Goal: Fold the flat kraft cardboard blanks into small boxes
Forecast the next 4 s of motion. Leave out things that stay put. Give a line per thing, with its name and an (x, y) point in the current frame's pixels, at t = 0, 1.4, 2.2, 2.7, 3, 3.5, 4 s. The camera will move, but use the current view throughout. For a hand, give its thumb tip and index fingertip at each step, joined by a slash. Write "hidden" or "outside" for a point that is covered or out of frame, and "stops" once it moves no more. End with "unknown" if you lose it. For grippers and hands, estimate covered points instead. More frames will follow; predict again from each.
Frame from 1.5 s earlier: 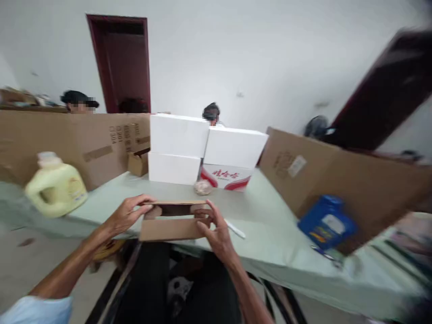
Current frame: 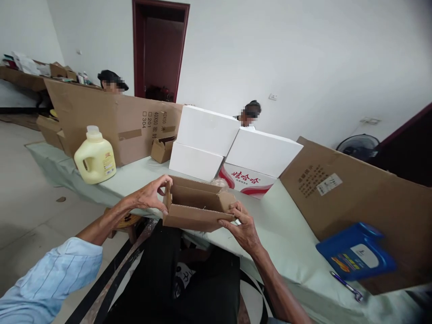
small kraft cardboard box: (198, 207) (196, 205) (207, 201) (331, 213) (307, 207) (291, 188) (280, 188)
left hand: (169, 213)/(171, 189) (173, 207)/(169, 177) (187, 184)/(171, 161) (182, 205)/(181, 204) (184, 209)/(182, 210) stops
right hand: (219, 218)/(225, 219) (217, 210)/(223, 211) (219, 227)/(221, 234) (314, 233)/(309, 249) (298, 226)/(292, 231) (286, 206)/(286, 209) (276, 202)/(278, 202)

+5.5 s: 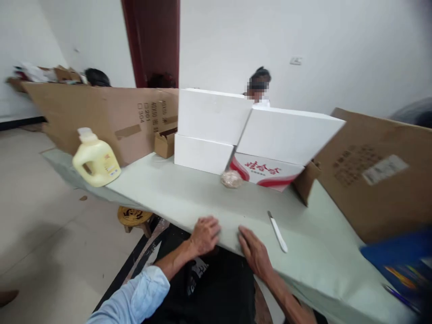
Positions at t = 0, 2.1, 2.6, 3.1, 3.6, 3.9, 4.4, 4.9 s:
small kraft cardboard box: (165, 143) (179, 193) (206, 224) (209, 226) (214, 222) (209, 224) (210, 225) (203, 214)
left hand: (216, 239)/(219, 231) (159, 206)/(155, 209) (171, 224)/(169, 221) (173, 225)/(177, 220) (170, 241)/(186, 219) (176, 240)/(186, 212) (177, 244)/(191, 208) (176, 236)/(185, 199)
right hand: (241, 239)/(236, 232) (229, 227)/(232, 216) (217, 245)/(220, 221) (216, 249)/(221, 232) (237, 226)/(230, 222) (237, 219)/(226, 222) (238, 219)/(232, 231) (275, 234)/(279, 239)

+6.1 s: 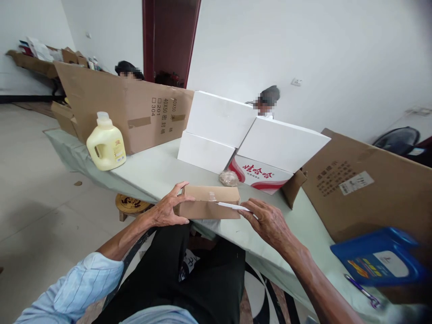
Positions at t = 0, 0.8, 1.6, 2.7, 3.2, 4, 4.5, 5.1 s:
white utility knife: (233, 206) (229, 201) (259, 213) (258, 234) stops
left hand: (185, 221)/(195, 201) (185, 223)/(195, 203) (184, 221)/(197, 199) (195, 204)/(198, 193) (198, 188)/(203, 188) (210, 191)/(208, 196) (211, 199)/(207, 204) (205, 197)/(207, 195)
right hand: (241, 209)/(238, 207) (238, 202)/(240, 205) (266, 218)/(266, 220) (219, 210)/(217, 206) (223, 194)/(219, 199) (221, 197)/(217, 200) (221, 200)/(217, 203) (220, 207)/(216, 211)

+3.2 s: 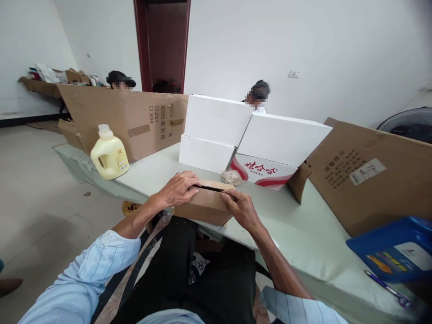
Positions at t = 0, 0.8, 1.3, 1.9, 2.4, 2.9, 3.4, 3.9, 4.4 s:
small kraft cardboard box: (205, 203) (209, 204) (209, 204) (205, 206) (203, 207) (201, 210) (200, 212) stops
left hand: (197, 189)/(202, 189) (210, 192)/(209, 197) (211, 200)/(207, 204) (205, 198)/(207, 196) (210, 198)/(207, 202) (211, 200)/(203, 200) (207, 196)/(200, 199) (204, 199)/(200, 203) (201, 190)/(197, 195)
right hand: (223, 194)/(220, 199) (221, 196)/(218, 200) (222, 199)/(218, 204) (220, 207)/(218, 211) (216, 212)/(218, 197) (215, 215)/(216, 201) (214, 218)/(216, 204) stops

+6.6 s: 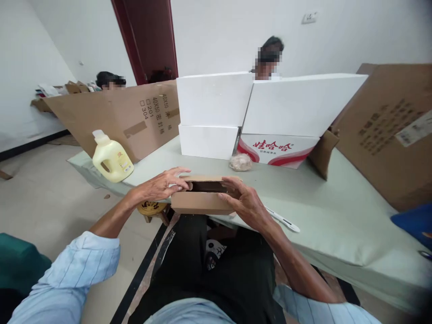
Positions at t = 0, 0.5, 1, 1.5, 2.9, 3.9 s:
small kraft cardboard box: (203, 195) (200, 193) (198, 191) (205, 193) (209, 193) outside
left hand: (183, 187)/(190, 192) (184, 201)/(195, 180) (175, 215)/(193, 184) (181, 217)/(199, 183) (191, 179)/(174, 164) (206, 185)/(204, 180)
right hand: (221, 194)/(219, 179) (220, 203)/(216, 194) (220, 201)/(230, 199) (229, 204)/(234, 200) (239, 188)/(250, 178) outside/(428, 213)

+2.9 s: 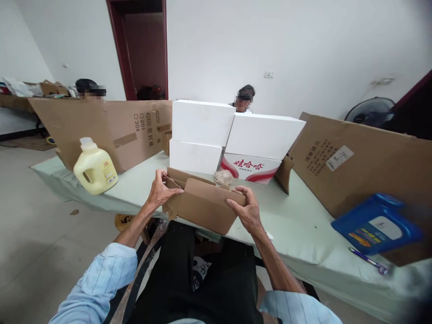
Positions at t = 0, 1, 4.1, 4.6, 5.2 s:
small kraft cardboard box: (201, 203) (361, 172) (303, 175) stops
small kraft cardboard box: (167, 142) hidden hidden (160, 150) (173, 176)
left hand: (183, 190)/(167, 175) (195, 196)/(193, 192) unknown
right hand: (227, 199)/(234, 190) (351, 202)/(346, 217) unknown

